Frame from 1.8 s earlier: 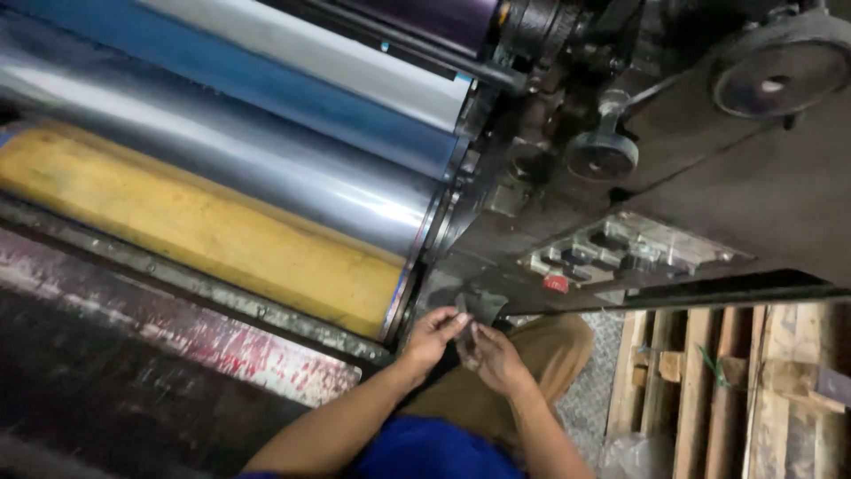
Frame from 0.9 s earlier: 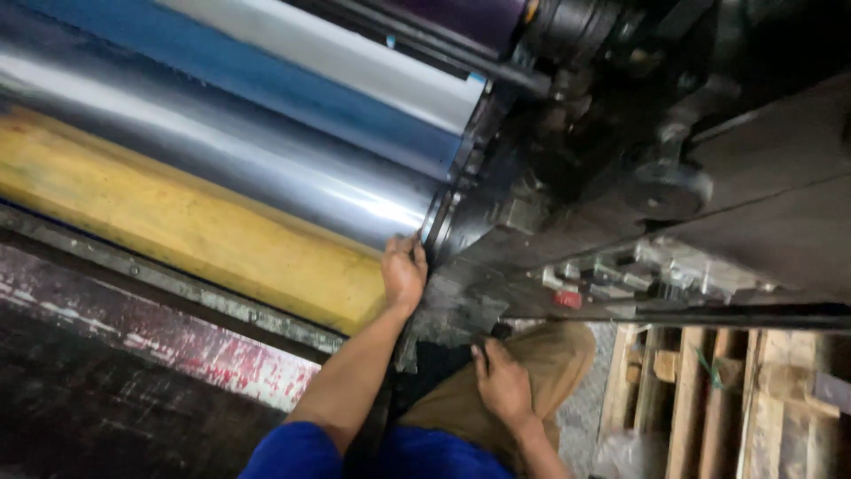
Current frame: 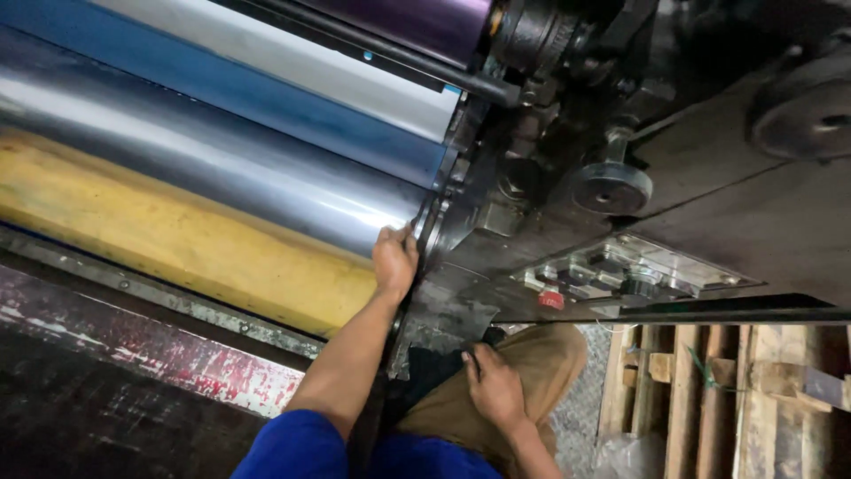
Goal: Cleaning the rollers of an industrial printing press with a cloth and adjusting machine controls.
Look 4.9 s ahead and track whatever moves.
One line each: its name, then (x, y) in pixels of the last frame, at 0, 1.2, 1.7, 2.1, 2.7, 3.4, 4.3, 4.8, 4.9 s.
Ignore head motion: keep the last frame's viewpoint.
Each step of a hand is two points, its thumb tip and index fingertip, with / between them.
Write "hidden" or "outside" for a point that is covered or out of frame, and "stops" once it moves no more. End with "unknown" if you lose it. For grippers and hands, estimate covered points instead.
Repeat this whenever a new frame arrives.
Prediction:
small grey cleaning cloth: (407, 233) (408, 229) (403, 236) (401, 235) (402, 235) (403, 237) (402, 251) (390, 263) (389, 264)
left hand: (409, 234)/(408, 226) (410, 233)/(412, 225) (408, 236)/(408, 236) (406, 243)/(409, 228) (406, 235)/(408, 237) (408, 235)/(410, 237) (408, 257)/(408, 263) (390, 265)/(391, 263) (392, 262)/(391, 262)

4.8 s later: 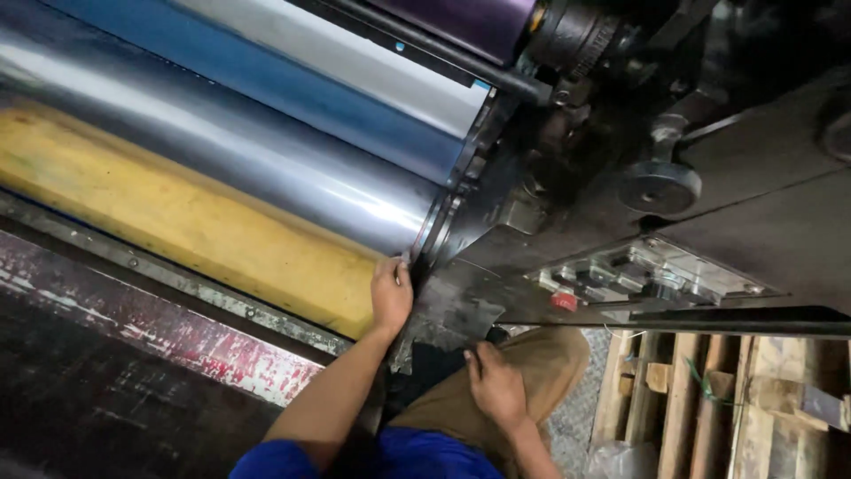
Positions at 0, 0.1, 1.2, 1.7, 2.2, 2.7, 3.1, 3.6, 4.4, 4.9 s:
small grey cleaning cloth: (402, 261) (400, 263) (404, 260) (412, 245) (408, 245) (419, 224) (409, 262) (407, 266) (407, 252) (409, 262)
left hand: (401, 263)/(402, 261) (403, 260)/(402, 260) (411, 249)/(411, 251) (415, 243)/(413, 250) (414, 244)/(414, 250) (422, 228)/(419, 238) (417, 262)/(411, 270) (410, 258)/(409, 267) (413, 252)/(413, 262) (412, 252)/(412, 259)

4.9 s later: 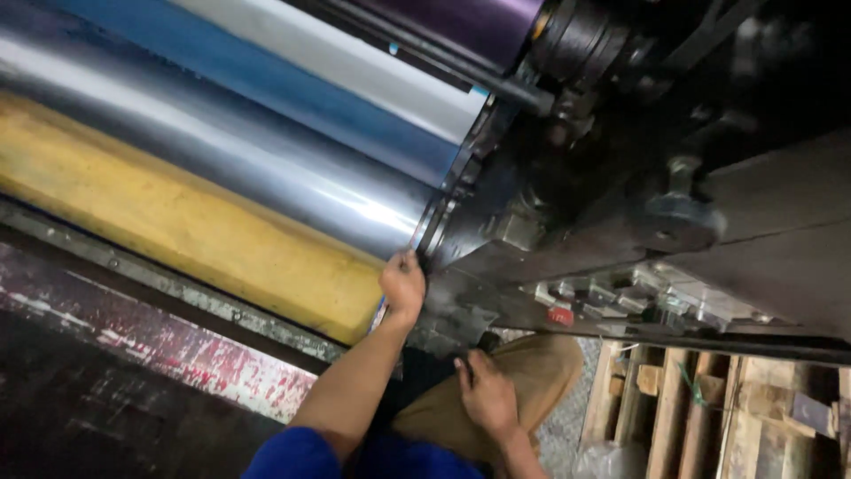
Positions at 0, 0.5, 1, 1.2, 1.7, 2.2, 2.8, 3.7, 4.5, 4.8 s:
small grey cleaning cloth: (407, 259) (407, 259) (413, 245) (406, 256) (412, 236) (406, 250) (408, 239) (406, 251) stops
left hand: (410, 250)/(410, 257) (410, 247)/(412, 258) (413, 237)/(413, 245) (411, 245)/(411, 252) (415, 230)/(414, 243) (411, 242)/(411, 253) (414, 235)/(415, 249) (412, 245)/(412, 253) stops

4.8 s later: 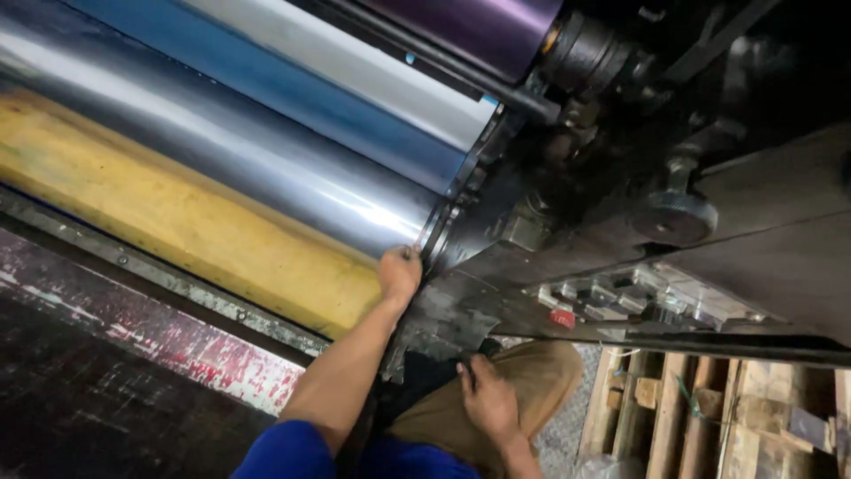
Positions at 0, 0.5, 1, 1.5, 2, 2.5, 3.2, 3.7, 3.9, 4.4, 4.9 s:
small grey cleaning cloth: (410, 253) (417, 242) (413, 250) (416, 244) (414, 250) (417, 245) (416, 241) (408, 257) (410, 258) (408, 271) (402, 263)
left hand: (417, 244)/(414, 257) (421, 238)/(419, 244) (418, 243)/(415, 251) (423, 235)/(417, 248) (421, 240)/(417, 253) (421, 238)/(418, 250) (418, 236)/(414, 245) (414, 246)/(411, 259) (415, 248)/(411, 261) (405, 267)/(408, 270) (407, 260)/(404, 267)

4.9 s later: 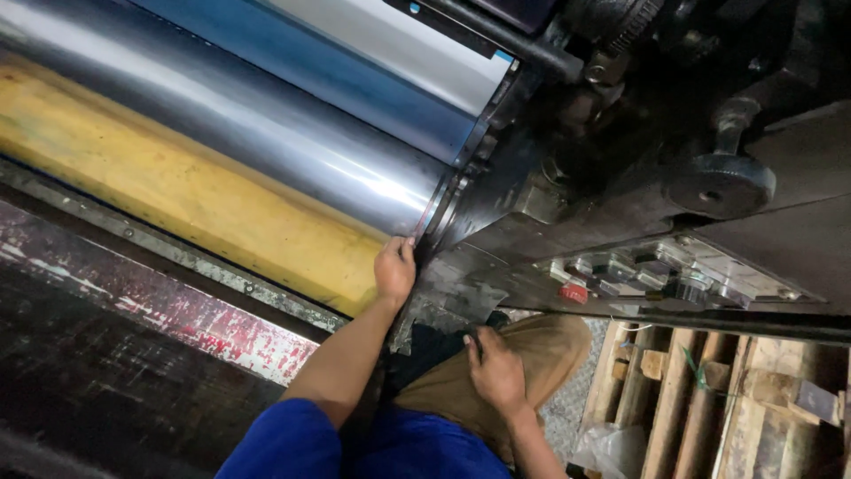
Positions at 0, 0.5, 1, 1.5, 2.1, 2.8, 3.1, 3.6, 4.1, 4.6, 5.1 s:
small grey cleaning cloth: (406, 245) (402, 254) (412, 240) (407, 246) (409, 237) (405, 253) (417, 257) (417, 253) (423, 245) (423, 249) (414, 237)
left hand: (410, 242)/(408, 249) (404, 250)/(407, 257) (414, 237)/(419, 251) (410, 242)/(407, 241) (417, 247)/(410, 245) (409, 243)/(405, 248) (413, 248)/(422, 252) (416, 244)/(423, 247) (419, 236)/(427, 239) (421, 240)/(432, 245) (415, 228)/(420, 239)

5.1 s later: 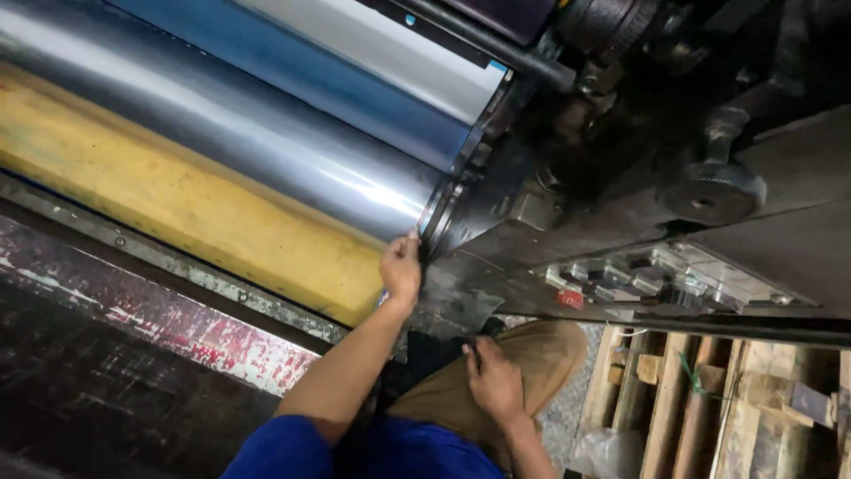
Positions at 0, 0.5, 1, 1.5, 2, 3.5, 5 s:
small grey cleaning cloth: (411, 241) (421, 205) (421, 211) (426, 202) (427, 211) (425, 210) (422, 203)
left hand: (412, 232)/(417, 243) (423, 208)/(424, 201) (422, 212)/(423, 210) (426, 206)/(425, 204) (427, 211)/(428, 207) (426, 212)/(425, 207) (425, 206)/(427, 199)

